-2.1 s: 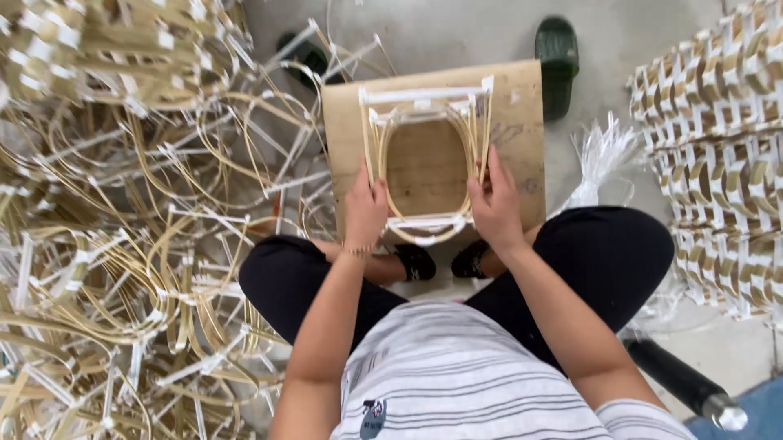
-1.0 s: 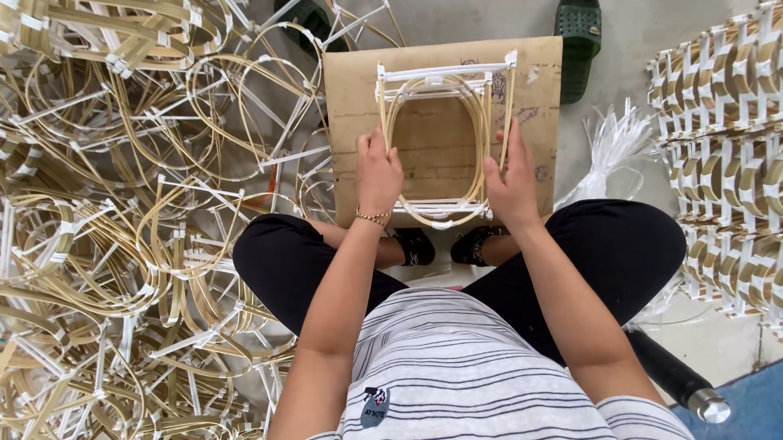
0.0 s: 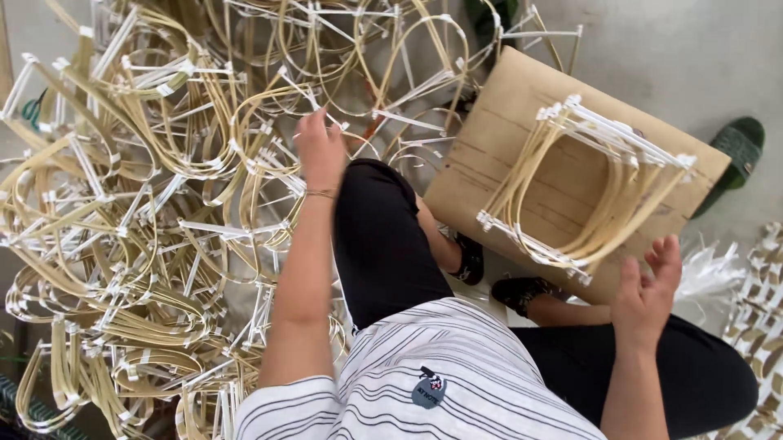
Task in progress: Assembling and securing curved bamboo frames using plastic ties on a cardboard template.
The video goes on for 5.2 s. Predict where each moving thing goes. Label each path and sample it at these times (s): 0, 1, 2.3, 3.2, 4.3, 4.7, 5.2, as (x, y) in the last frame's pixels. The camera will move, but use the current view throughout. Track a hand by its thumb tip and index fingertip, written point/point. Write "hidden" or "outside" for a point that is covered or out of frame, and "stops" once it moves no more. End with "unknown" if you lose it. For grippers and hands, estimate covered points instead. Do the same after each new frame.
U-shaped bamboo frame with white crossbar: hidden (268, 202) (580, 211) (559, 196) stops
left hand: (342, 132)/(330, 113) (322, 177)/(316, 175) (516, 201)/(524, 174) (501, 190)/(504, 163) (456, 170)/(441, 146) (395, 176)/(376, 168) (396, 174)/(378, 169)
right hand: (627, 261)/(670, 237) (592, 281)/(614, 255) (602, 265)/(607, 243) (585, 237)/(621, 216) (591, 267)/(602, 248) (485, 291)/(479, 283) (493, 281)/(491, 273)

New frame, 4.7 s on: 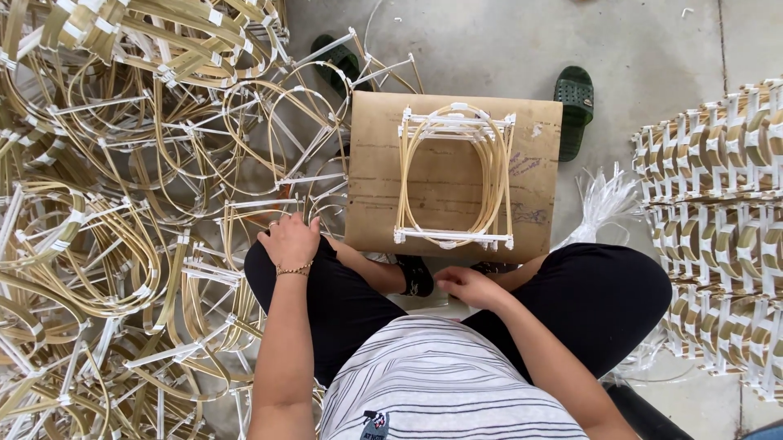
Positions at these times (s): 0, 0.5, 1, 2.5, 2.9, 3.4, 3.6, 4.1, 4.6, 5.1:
U-shaped bamboo frame with white crossbar: hidden hidden hidden (204, 180) (422, 167) (439, 216) (437, 221) (456, 221) (461, 162) (460, 169)
left hand: (317, 220)/(298, 222) (317, 218)/(301, 221) (316, 219)/(299, 221) (208, 240)/(195, 221) (377, 242)/(378, 229) (398, 235)/(348, 201) (372, 208)/(350, 177) (362, 198)/(376, 178) (402, 161)/(391, 130) (405, 167)/(392, 137)
right hand: (440, 285)/(436, 280) (445, 272)/(444, 265) (445, 270)/(444, 263) (435, 278)/(427, 262) (456, 220)/(488, 172) (473, 215)/(489, 182) (483, 217)/(516, 176) (506, 220)/(526, 185) (500, 189)/(531, 147) (498, 190)/(525, 154)

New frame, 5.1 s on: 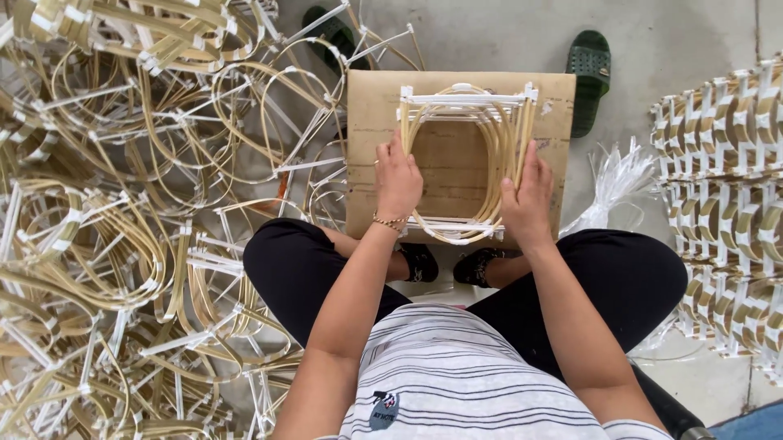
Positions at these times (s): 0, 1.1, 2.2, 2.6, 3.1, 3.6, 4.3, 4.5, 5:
U-shaped bamboo frame with white crossbar: (466, 160) (459, 177) (459, 177) (459, 177) (459, 177) (459, 177) hidden hidden hidden
U-shaped bamboo frame with white crossbar: hidden (234, 286) (321, 314) (422, 188) (447, 212) (452, 222) (454, 200) (454, 168) (460, 171)
left hand: (409, 158)/(395, 127) (262, 285)/(247, 282) (381, 299)/(366, 266) (364, 234)/(346, 198) (381, 228)/(376, 197) (387, 237)/(381, 206) (390, 216)/(376, 175) (395, 186)/(386, 150) (355, 184)/(330, 158)
right hand: (506, 181)/(535, 143) (489, 227)/(486, 203) (408, 292)/(401, 263) (497, 241)/(484, 233) (510, 246)/(499, 228) (523, 265)/(508, 239) (511, 241)/(520, 201) (502, 207)/(519, 171) (517, 198)/(533, 164)

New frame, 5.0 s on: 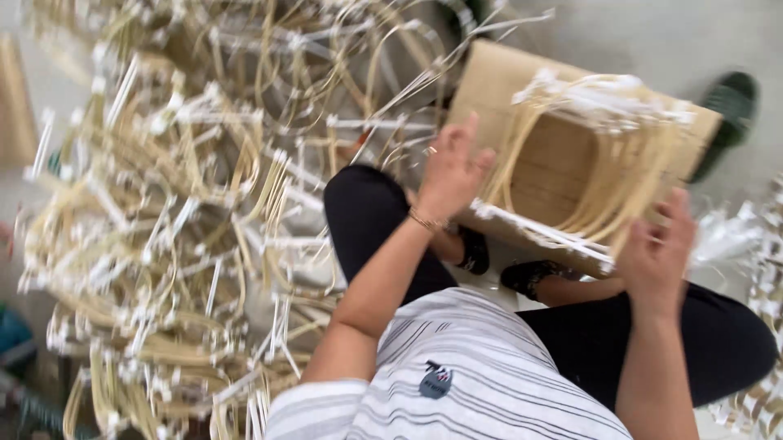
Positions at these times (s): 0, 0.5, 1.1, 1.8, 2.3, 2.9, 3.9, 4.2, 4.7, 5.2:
U-shaped bamboo frame with white crossbar: hidden hidden (280, 232) (594, 192) (632, 169) (610, 160) stops
left hand: (475, 154)/(461, 120) (344, 234)/(333, 220) (249, 196)/(252, 206) (518, 158)/(512, 119) (537, 157)/(544, 108) (528, 163)/(532, 115) (518, 146)/(508, 102) (418, 141)/(411, 122) (439, 142)/(436, 130) (454, 150)/(451, 137)
right hand: (634, 228)/(670, 198) (628, 266)/(647, 251) (617, 272)/(622, 254) (634, 268)/(619, 249) (644, 219)/(705, 190) (637, 209)/(681, 178) (782, 311)/outside (666, 340)/(670, 337) (645, 332)/(644, 333) (635, 414)/(635, 414)

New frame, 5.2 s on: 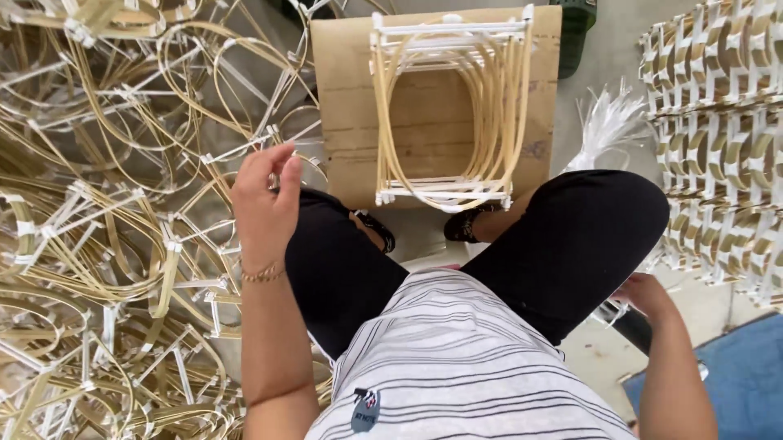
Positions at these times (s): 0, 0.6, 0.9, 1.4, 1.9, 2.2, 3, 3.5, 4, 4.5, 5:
white plastic tie strip: hidden hidden hidden hidden (609, 205) (629, 201) (490, 120) (477, 133) (491, 133) (541, 97) (562, 118)
left hand: (298, 160)/(290, 147) (293, 145)/(283, 132) (284, 155)/(279, 147) (265, 161)/(255, 163) (258, 156)/(251, 160) (273, 153)/(264, 157) (470, 141)/(464, 147) (468, 137)/(468, 140) (437, 126)/(433, 127) (436, 80)/(432, 78) (461, 68)/(455, 53)
right hand: (617, 277)/(618, 276) (676, 168)/(676, 166) (657, 168)/(654, 159) (578, 205)/(587, 200) (603, 196)/(600, 205) (625, 199)/(621, 203) (506, 101)/(503, 108) (487, 126)/(488, 130) (512, 126)/(515, 131) (593, 124)/(596, 132) (634, 98)/(631, 91)

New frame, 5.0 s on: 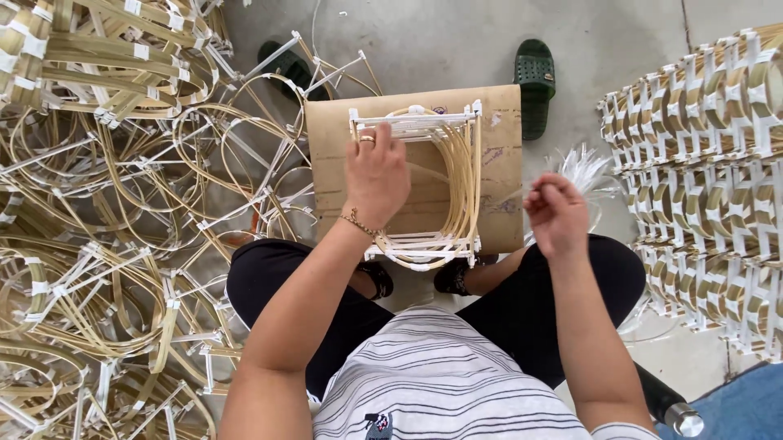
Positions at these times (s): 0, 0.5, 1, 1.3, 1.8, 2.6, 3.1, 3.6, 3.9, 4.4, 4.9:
white plastic tie strip: (489, 202) (463, 186) (467, 212) (484, 200) (508, 171) (478, 186) (466, 191) (508, 204) (499, 193) (507, 190) (521, 196)
left hand: (398, 160)/(393, 147) (457, 192)/(447, 188) (466, 172)/(457, 196) (457, 169)/(461, 178) (473, 158)/(481, 169) (488, 190)/(495, 179) (476, 171)/(484, 163) (485, 193)/(486, 185) (484, 189)/(481, 180) (470, 184)/(465, 184) (478, 182)/(468, 169)
right hand: (551, 184)/(548, 178) (478, 188)/(471, 182) (470, 200)/(464, 189) (483, 193)/(484, 185) (545, 158)/(532, 161) (501, 193)/(497, 176) (480, 198)/(479, 191) (495, 200)/(493, 195) (494, 183)/(501, 176) (520, 191)/(518, 185) (559, 271)/(569, 266)

